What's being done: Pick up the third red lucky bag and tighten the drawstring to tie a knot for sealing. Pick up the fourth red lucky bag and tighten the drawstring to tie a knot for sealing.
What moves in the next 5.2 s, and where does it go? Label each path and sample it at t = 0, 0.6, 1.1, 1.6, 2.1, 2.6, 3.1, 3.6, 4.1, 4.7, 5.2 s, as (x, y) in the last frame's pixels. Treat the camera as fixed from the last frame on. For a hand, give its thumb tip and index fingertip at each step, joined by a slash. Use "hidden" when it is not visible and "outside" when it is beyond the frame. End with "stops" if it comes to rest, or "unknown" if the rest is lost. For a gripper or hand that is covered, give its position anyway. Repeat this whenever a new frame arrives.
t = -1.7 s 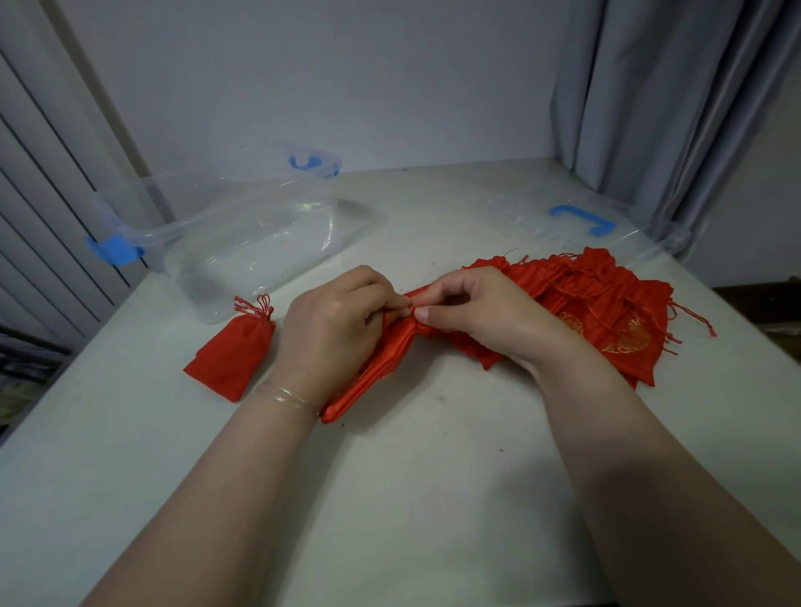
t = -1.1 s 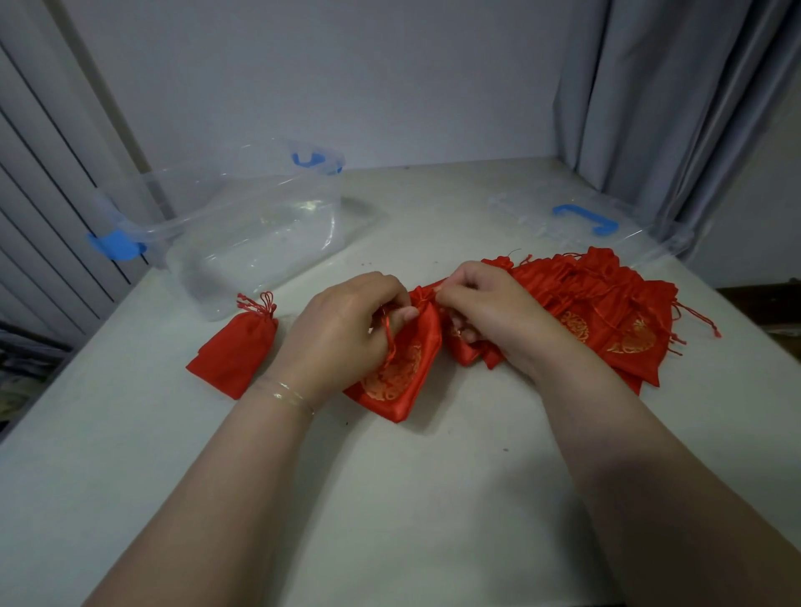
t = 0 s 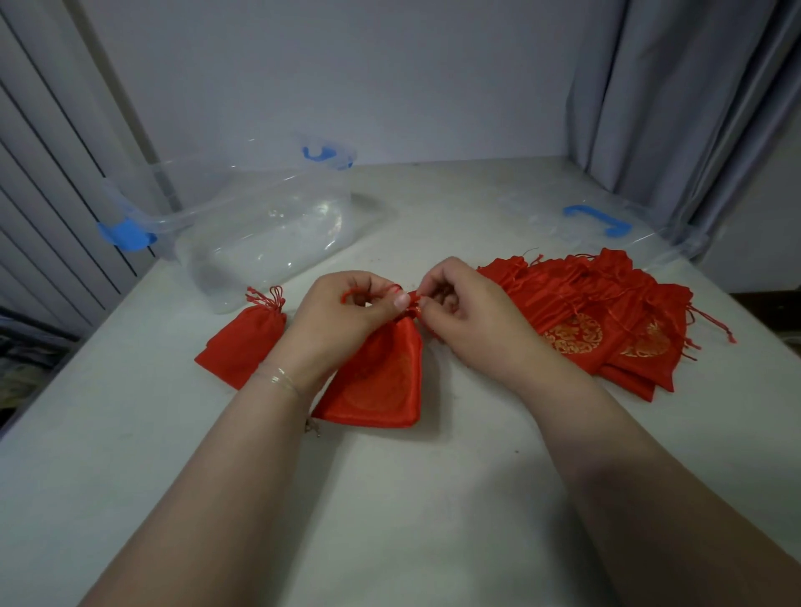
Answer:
red drawstring bag with gold emblem: (379, 373) (362, 392) (373, 382) (381, 381) (373, 359) (392, 351) (410, 335) (406, 309) (411, 329) (324, 322) (322, 347)
red drawstring bag with gold emblem: hidden (493, 276) (493, 276) (493, 276) (493, 276) (493, 276) (493, 276) (493, 276) (493, 276) (493, 276) (446, 298)
left hand: (407, 298)/(407, 301) (420, 332)/(405, 331) (407, 306)/(405, 302) (405, 317)/(402, 308) (410, 302)/(412, 288) (412, 296)/(420, 293) (422, 296)/(422, 295) (407, 294)/(404, 300) (405, 308)/(408, 314) (315, 278)/(315, 267) (332, 274)/(327, 261)
right hand: (419, 299)/(419, 295) (406, 313)/(397, 317) (416, 301)/(422, 307) (418, 296)/(418, 315) (417, 289)/(420, 303) (424, 274)/(437, 308) (432, 299)/(417, 295) (434, 307)/(439, 310) (442, 294)/(440, 297) (437, 288)/(437, 265) (455, 312)/(439, 290)

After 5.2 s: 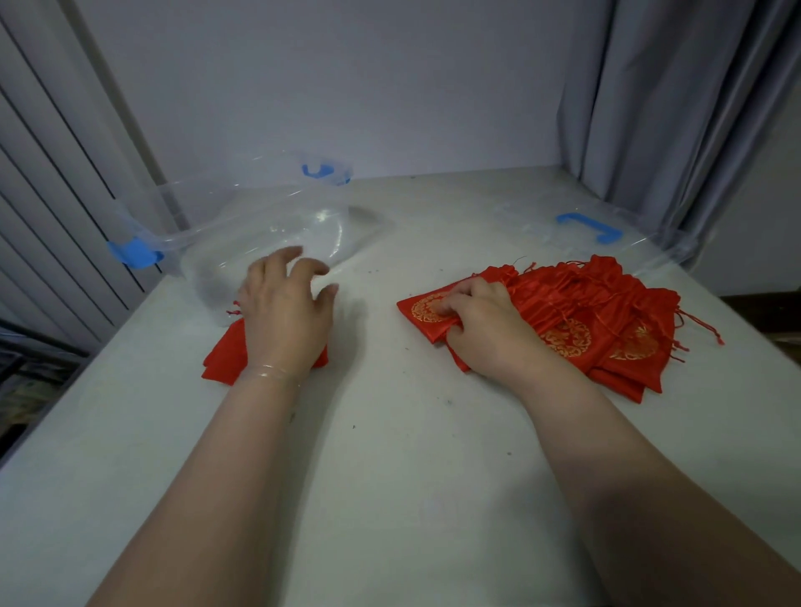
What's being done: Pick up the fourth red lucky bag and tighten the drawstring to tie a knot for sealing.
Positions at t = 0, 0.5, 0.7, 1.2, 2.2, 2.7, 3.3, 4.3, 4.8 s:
red drawstring bag with gold emblem: (320, 355) (284, 331) stops
red drawstring bag with gold emblem: (438, 307) (432, 282) (389, 309) (390, 327) (388, 333) (408, 301) (424, 394) (429, 390) (428, 357)
left hand: (330, 286)/(325, 273) (333, 263)/(396, 322) (346, 266)/(397, 306) (385, 297)/(373, 266) (296, 262)/(302, 254) (326, 249)/(335, 252) (381, 289)/(381, 285) (429, 338)/(421, 318) (393, 306)/(409, 295)
right hand: (449, 320)/(433, 299) (433, 282)/(413, 283) (423, 280)/(407, 290) (433, 278)/(426, 274) (454, 265)/(456, 282) (488, 245)/(483, 252) (403, 319)/(411, 292) (444, 271)/(418, 294) (438, 279)/(420, 310)

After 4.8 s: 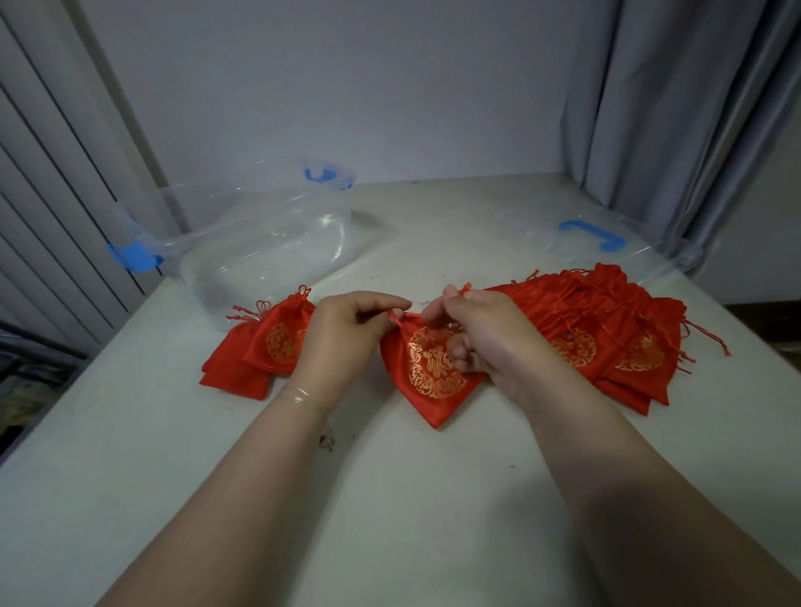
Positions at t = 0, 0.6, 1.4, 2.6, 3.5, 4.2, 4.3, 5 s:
red drawstring bag with gold emblem: (431, 367) (417, 392) (424, 391) (386, 389) (375, 411) (390, 400) (393, 397) (392, 394)
left hand: (395, 313)/(411, 302) (415, 331)/(412, 322) (403, 303)/(414, 299) (407, 304)/(406, 302) (425, 355)/(414, 349) (415, 325)/(417, 323) (408, 320)/(409, 315) (412, 334)/(406, 312)
right hand: (441, 286)/(422, 318) (426, 319)/(417, 317) (416, 305)/(409, 310) (428, 300)/(427, 315) (397, 322)/(404, 325) (414, 301)/(419, 311) (419, 295)/(421, 304) (438, 313)/(407, 291)

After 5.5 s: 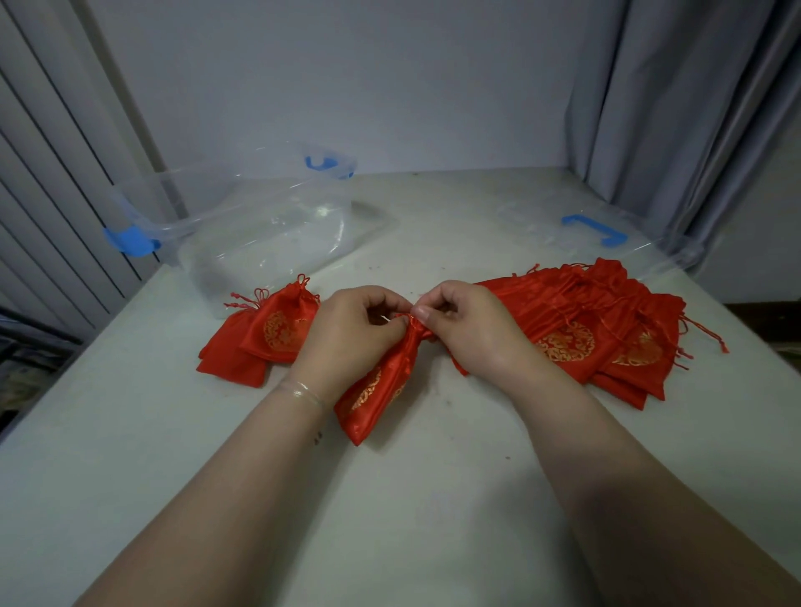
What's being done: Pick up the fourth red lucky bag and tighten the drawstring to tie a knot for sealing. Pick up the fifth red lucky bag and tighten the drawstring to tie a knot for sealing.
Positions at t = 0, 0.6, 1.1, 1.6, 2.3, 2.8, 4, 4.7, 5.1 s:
red drawstring bag with gold emblem: (379, 383) (398, 352) (402, 328) (378, 330) (271, 337) stops
red drawstring bag with gold emblem: (463, 357) (463, 357) (463, 357) (463, 357) (464, 327) (370, 321) (408, 347) (439, 377) (443, 382)
left hand: (405, 318)/(416, 310) (410, 312)/(419, 308) (398, 306)/(395, 311) (378, 284)/(375, 286) (410, 298)/(411, 306) (384, 283)/(405, 304) (324, 261)/(354, 275) (382, 304)/(383, 322) (409, 296)/(417, 296)
right hand: (413, 307)/(413, 313) (422, 316)/(413, 317) (429, 308)/(434, 318) (433, 289)/(430, 280) (451, 315)/(459, 310) (378, 327)/(371, 315) (437, 277)/(482, 299) (454, 292)/(464, 332) (426, 285)/(443, 313)

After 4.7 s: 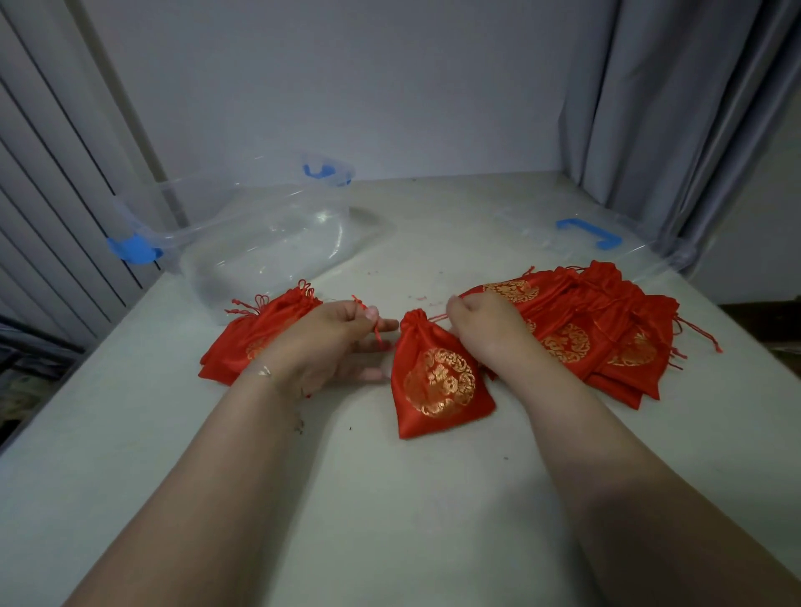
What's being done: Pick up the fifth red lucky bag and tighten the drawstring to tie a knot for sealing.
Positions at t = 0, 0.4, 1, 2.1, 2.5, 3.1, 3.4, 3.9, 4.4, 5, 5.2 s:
red drawstring bag with gold emblem: (436, 378) (439, 382) (437, 395) (437, 390) (431, 376) (399, 381) (399, 384) (406, 376) (408, 385) stops
left hand: (380, 308)/(382, 326) (406, 299)/(414, 300) (411, 316)/(428, 322) (407, 309)/(415, 304) (406, 312)/(405, 299) (408, 306)/(413, 294) (414, 306)/(413, 306) (393, 318)/(397, 317) (402, 325)/(403, 340) (421, 326)/(417, 338) (413, 325)/(410, 338)
right hand: (451, 296)/(461, 335) (423, 289)/(440, 316) (393, 306)/(404, 318) (450, 255)/(451, 267) (442, 269)/(440, 288) (424, 310)/(415, 303) (422, 309)/(413, 308) (438, 303)/(433, 306) (444, 316)/(438, 322) (424, 311)/(420, 317) (424, 303)/(421, 317)

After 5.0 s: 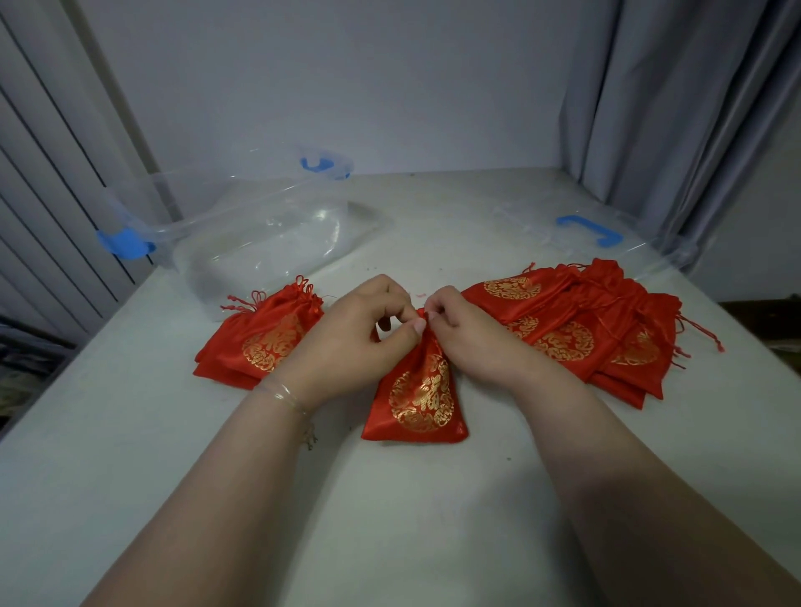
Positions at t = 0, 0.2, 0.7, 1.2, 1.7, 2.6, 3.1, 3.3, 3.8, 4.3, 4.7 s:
red drawstring bag with gold emblem: (419, 388) (416, 385) (415, 394) (411, 395) (412, 392) (406, 383) (406, 385) (406, 380) (409, 385) (405, 385) (401, 388)
left hand: (424, 324)/(420, 337) (416, 323)/(412, 337) (406, 304)/(411, 320) (407, 325)/(410, 320) (405, 300)/(413, 306) (384, 299)/(400, 310) (399, 319)/(400, 316) (399, 314)/(400, 308) (408, 321)/(413, 301) (396, 316)/(402, 312) (411, 311)/(414, 306)
right hand: (426, 308)/(422, 314) (426, 301)/(423, 315) (426, 312)/(422, 319) (399, 307)/(404, 317) (417, 302)/(404, 308) (401, 322)/(410, 345) (408, 319)/(409, 346) (414, 316)/(418, 343) (419, 313)/(408, 310) (409, 307)/(403, 310) (420, 313)/(406, 305)

